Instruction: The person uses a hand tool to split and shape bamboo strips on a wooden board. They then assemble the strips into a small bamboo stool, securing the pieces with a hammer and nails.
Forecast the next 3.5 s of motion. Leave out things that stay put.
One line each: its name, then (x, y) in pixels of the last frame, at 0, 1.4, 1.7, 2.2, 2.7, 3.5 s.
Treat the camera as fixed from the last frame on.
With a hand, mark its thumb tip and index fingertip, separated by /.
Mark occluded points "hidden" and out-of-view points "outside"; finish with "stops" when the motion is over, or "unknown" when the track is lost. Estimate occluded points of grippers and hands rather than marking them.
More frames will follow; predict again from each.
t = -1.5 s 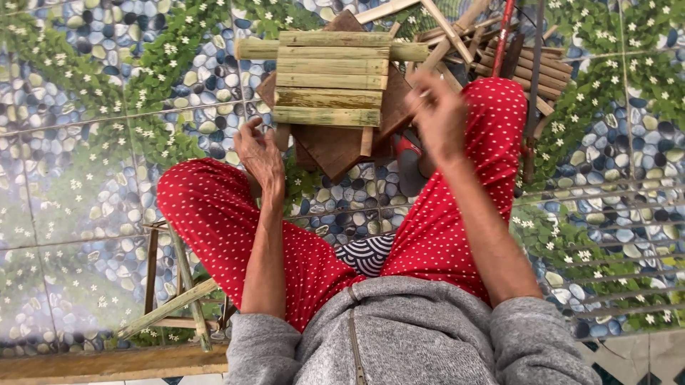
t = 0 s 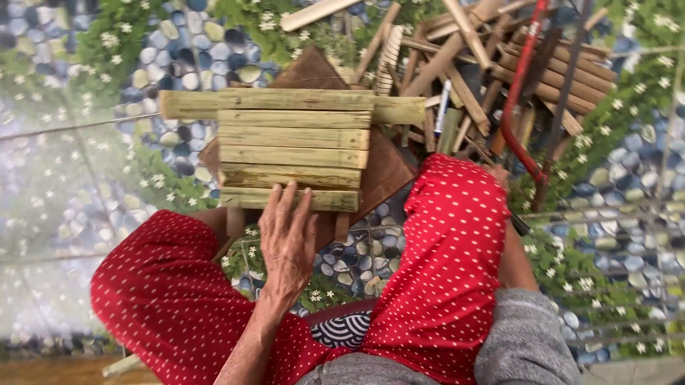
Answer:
bamboo slat stool: (293, 148) (290, 147) (285, 150) (279, 165) (280, 166) (287, 163)
claw hammer: (517, 221) (430, 256) (392, 235) (369, 240) (362, 236) (389, 264)
left hand: (315, 213)/(310, 192) (303, 143)/(277, 116) (300, 142)/(282, 116) (297, 158)/(274, 125) (296, 157)/(275, 127) (300, 151)/(279, 123)
right hand: (496, 168)/(496, 169) (425, 266)/(413, 259) (386, 250)/(389, 238) (360, 251)/(369, 239) (357, 251)/(366, 234) (371, 278)/(367, 258)

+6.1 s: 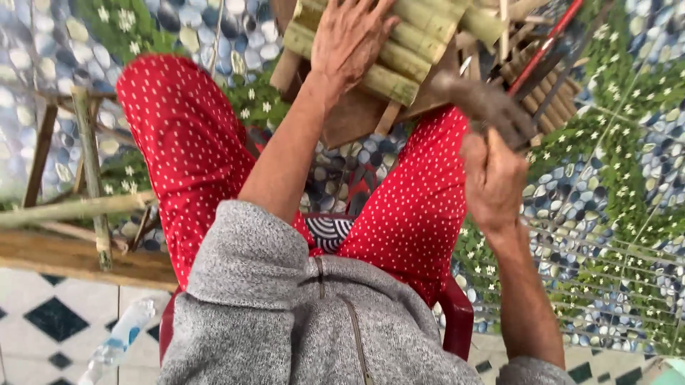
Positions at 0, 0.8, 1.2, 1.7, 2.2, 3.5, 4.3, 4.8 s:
claw hammer: (490, 130) (439, 171) (449, 159) (442, 118) (443, 121) (437, 115) (436, 118) (375, 143)
left hand: (399, 13)/outside (294, 52)/(277, 13) (285, 74)/(283, 49) (281, 74)/(281, 45) (282, 75)/(282, 47) (288, 92)/(285, 72) (287, 87)/(280, 69) (301, 96)/(284, 72)
right hand: (474, 137)/(463, 149) (444, 143)/(426, 153) (454, 137)/(443, 143) (430, 121)/(430, 105) (437, 122)/(433, 108) (426, 111)/(432, 101) (426, 116)/(430, 108) (371, 127)/(365, 122)

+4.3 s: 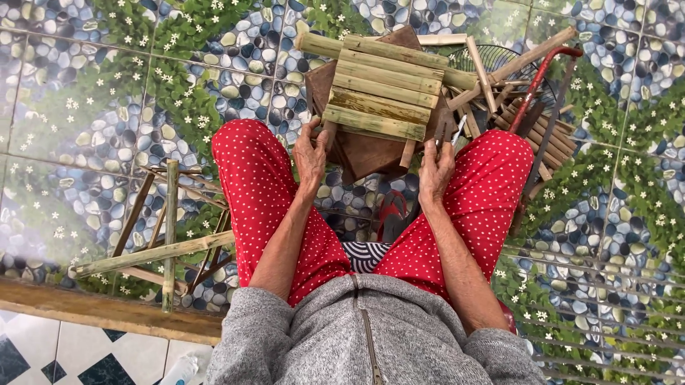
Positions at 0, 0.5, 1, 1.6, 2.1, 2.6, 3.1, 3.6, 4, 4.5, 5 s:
claw hammer: (441, 144) (392, 153) (445, 145) (438, 145) (441, 137) (432, 140) (437, 144) (436, 145) (435, 147) (432, 144) (419, 169)
left hand: (324, 131)/(318, 120) (334, 136)/(321, 122) (313, 108)/(310, 100) (319, 113)/(318, 111) (323, 116)/(321, 110) (323, 111)/(323, 104) (313, 93)/(315, 88) (311, 79)/(309, 74) (317, 98)/(317, 93) (321, 111)/(328, 105) (327, 99)/(334, 92)
right hand: (432, 143)/(435, 138) (387, 139)/(382, 140) (444, 133)/(440, 135) (440, 138)/(433, 139) (441, 129)/(435, 133) (433, 133)/(430, 137) (440, 135)/(431, 138) (437, 136)/(443, 134) (435, 140)/(438, 141) (431, 138)/(422, 140) (421, 147)/(411, 150)

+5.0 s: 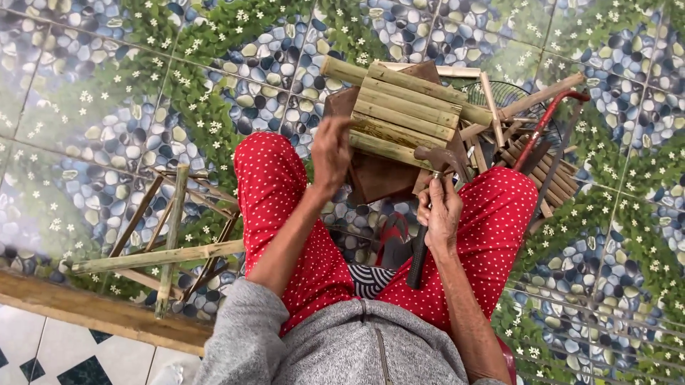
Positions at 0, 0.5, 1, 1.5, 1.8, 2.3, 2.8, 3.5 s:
claw hammer: (432, 201) (431, 200) (459, 186) (446, 193) (447, 194) (446, 191) (450, 181) (463, 176)
left hand: (349, 125)/(357, 118) (410, 98)/(411, 60) (354, 77)/(355, 63) (342, 148)/(338, 137) (336, 136)/(336, 129) (320, 65)/(317, 53) (309, 82)/(304, 77) (301, 107)/(295, 103)
right hand: (437, 181)/(426, 182) (433, 189)/(424, 190) (465, 175)/(455, 174) (426, 184)/(439, 189) (425, 182)/(438, 188) (425, 181)/(436, 187) (435, 175)/(442, 179) (446, 165)/(456, 168)

